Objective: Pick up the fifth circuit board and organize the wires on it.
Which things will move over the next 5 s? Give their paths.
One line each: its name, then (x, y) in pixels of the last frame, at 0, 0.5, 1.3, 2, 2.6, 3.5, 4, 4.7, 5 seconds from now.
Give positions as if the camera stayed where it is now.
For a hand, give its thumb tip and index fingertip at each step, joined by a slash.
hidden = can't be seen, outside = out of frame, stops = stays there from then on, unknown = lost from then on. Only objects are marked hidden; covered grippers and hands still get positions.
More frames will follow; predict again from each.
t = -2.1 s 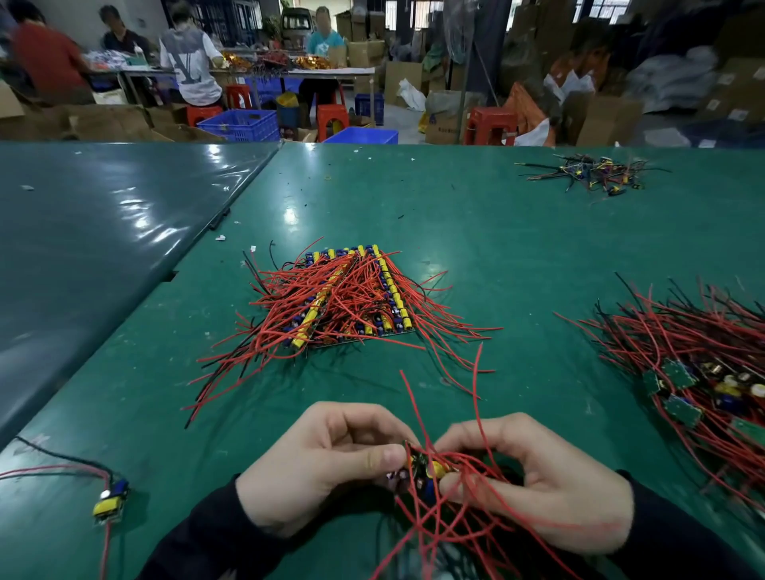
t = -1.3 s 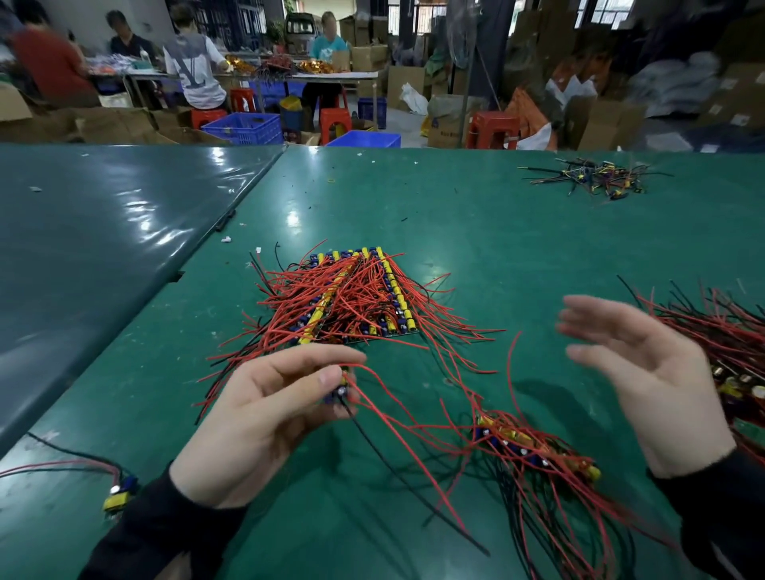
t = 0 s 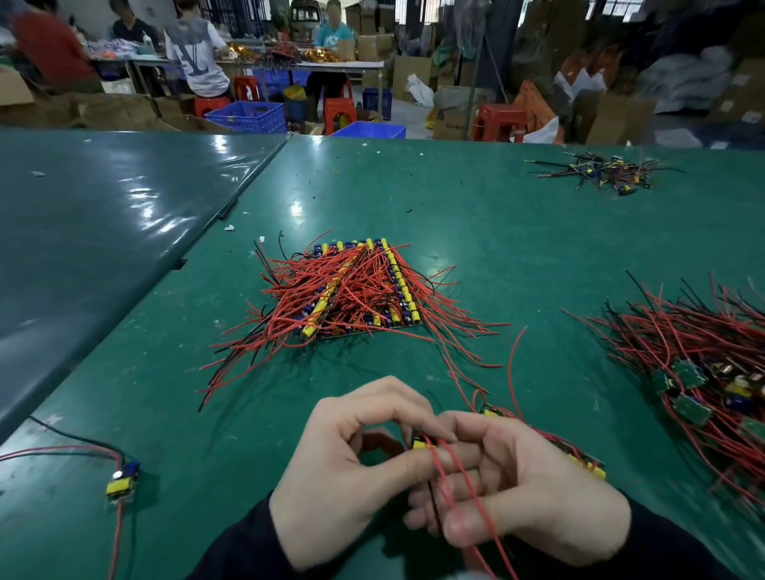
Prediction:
small yellow and blue circuit board with wires: (421, 447) (417, 454) (421, 454) (436, 513) (439, 505) (444, 494) (450, 497) (455, 532) (452, 547)
left hand: (456, 456)/(452, 441) (465, 477)/(449, 458) (417, 431)/(419, 411) (440, 434)/(423, 423) (406, 409)/(428, 416) (388, 371)/(376, 417) (348, 355)/(386, 364) (374, 369)/(399, 398) (357, 359)/(382, 384)

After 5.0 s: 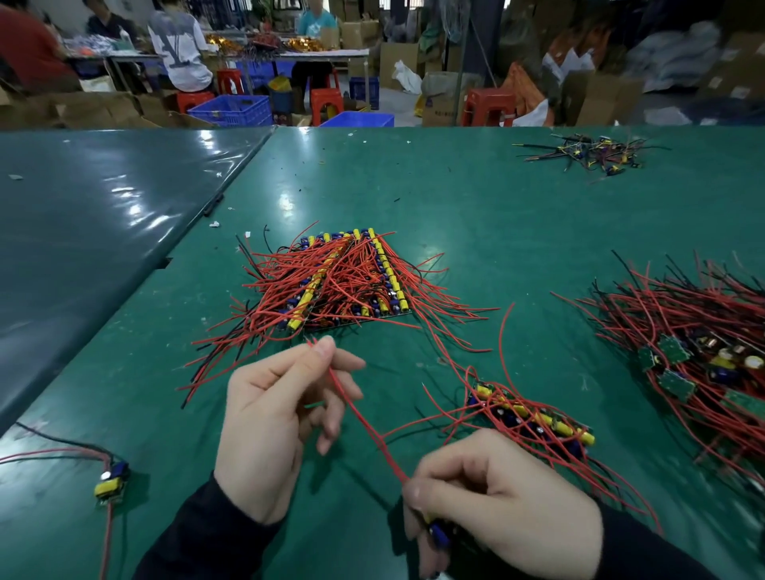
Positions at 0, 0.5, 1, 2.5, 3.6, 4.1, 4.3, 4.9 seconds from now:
small yellow and blue circuit board with wires: (438, 529) (436, 484) (430, 413) (434, 472) (435, 483) (447, 497) (451, 489) (450, 487)
left hand: (338, 349)/(365, 372) (294, 323)/(346, 331) (430, 436)/(424, 440) (421, 454)/(414, 450) (418, 424)/(426, 407) (420, 436)/(437, 439) (429, 466)/(428, 437) (390, 395)/(414, 420)
right hand: (398, 485)/(404, 534) (404, 439)/(389, 475) (438, 412)/(414, 398) (397, 478)/(390, 492) (408, 445)/(407, 487) (392, 453)/(400, 500) (393, 455)/(408, 504) (411, 445)/(441, 499)

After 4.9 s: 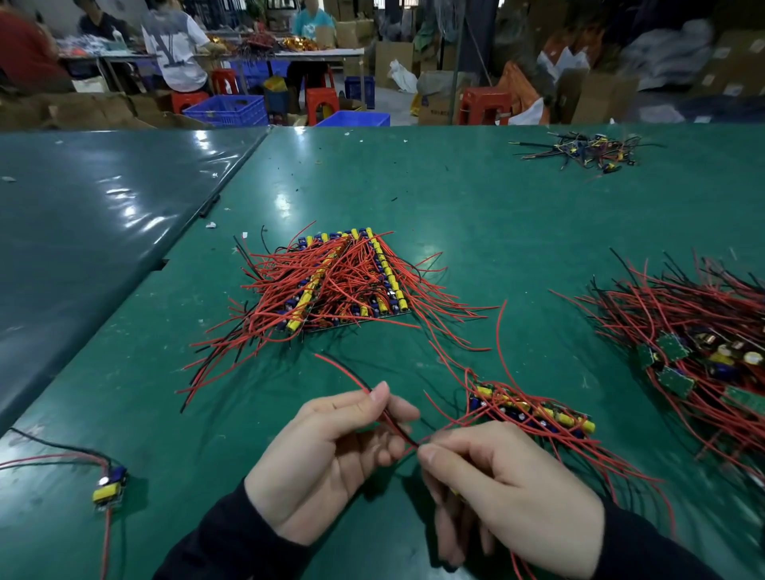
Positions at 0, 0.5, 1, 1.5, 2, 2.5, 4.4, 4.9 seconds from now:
small yellow and blue circuit board with wires: (454, 488) (449, 509) (455, 521) (456, 520) (447, 516) (431, 446) hidden (735, 324)
left hand: (393, 396)/(417, 420) (383, 397)/(407, 407) (364, 377)/(387, 364) (351, 355)/(378, 355) (340, 352)/(347, 340) (309, 334)/(311, 315) unknown
right hand: (414, 445)/(444, 500) (405, 460)/(452, 510) (403, 471)/(432, 535) (396, 459)/(430, 536) (396, 448)/(433, 523) (399, 460)/(393, 465) unknown

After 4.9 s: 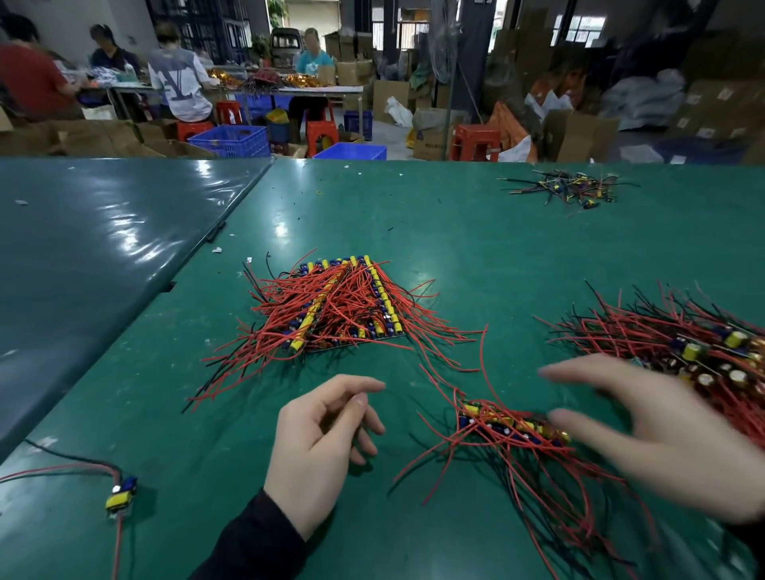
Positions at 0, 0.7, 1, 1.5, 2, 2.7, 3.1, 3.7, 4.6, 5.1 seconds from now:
strip of joined circuit boards with red and black wires: (513, 426) (451, 450) (457, 457) (460, 470) (485, 415) (499, 416) stops
small yellow and blue circuit board with wires: hidden (408, 450) (417, 460) (418, 473) (364, 392) (407, 426) (416, 441) (422, 497) (426, 502) (433, 520)

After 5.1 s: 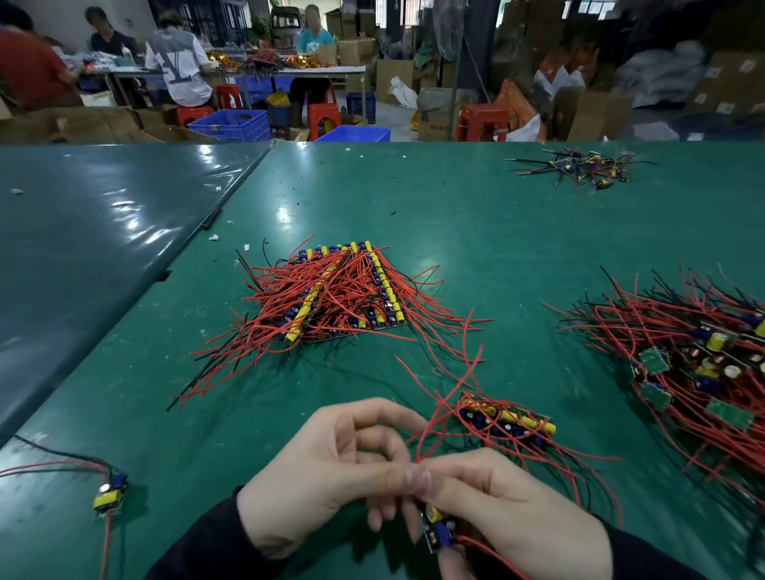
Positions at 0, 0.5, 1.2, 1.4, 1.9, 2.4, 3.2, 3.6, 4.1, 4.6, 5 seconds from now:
small yellow and blue circuit board with wires: (435, 525) (430, 517) (442, 500) (451, 502) (469, 487) (476, 483) (464, 538) (482, 559) (462, 543) (463, 553) (466, 532)
left hand: (425, 485)/(426, 442) (424, 437)/(438, 450) (406, 459)/(403, 442) (408, 453)/(410, 435) (425, 459)/(401, 412) (418, 450)/(409, 424) (424, 457)/(402, 411) (393, 473)/(402, 422) (382, 412)/(390, 405) (371, 397)/(386, 380) (360, 381)/(387, 372)
right hand: (401, 467)/(383, 521) (403, 470)/(375, 498) (410, 451)/(407, 498) (415, 454)/(413, 499) (423, 455)/(435, 500) (426, 455)/(444, 507) (406, 484)/(411, 521) (411, 488)/(414, 538) (404, 486)/(413, 530) (403, 490)/(412, 534) (418, 472)/(435, 525)

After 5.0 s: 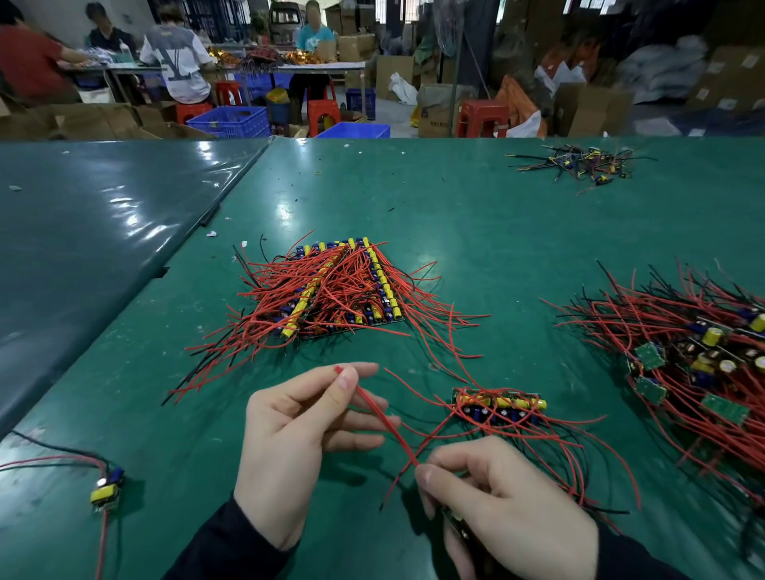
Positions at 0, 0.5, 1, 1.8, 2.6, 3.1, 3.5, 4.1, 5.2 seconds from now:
small yellow and blue circuit board with wires: (458, 524) (452, 507) (452, 515) (452, 531) (430, 435) (431, 440) (431, 437) (446, 420) (451, 429)
left hand: (353, 375)/(381, 367) (316, 357)/(335, 381) (359, 384)/(370, 425) (327, 348)/(359, 370) (431, 474)/(423, 457) (420, 470)/(422, 482) (416, 469)/(417, 482) (411, 474)/(411, 483) (426, 442)/(408, 463)
right hand: (411, 466)/(428, 518) (402, 470)/(409, 496) (377, 528)/(385, 534) (392, 483)/(400, 528) (429, 465)/(424, 435) (440, 448)/(426, 433) (434, 444)/(428, 423) (457, 437)/(442, 409) (420, 471)/(443, 425)

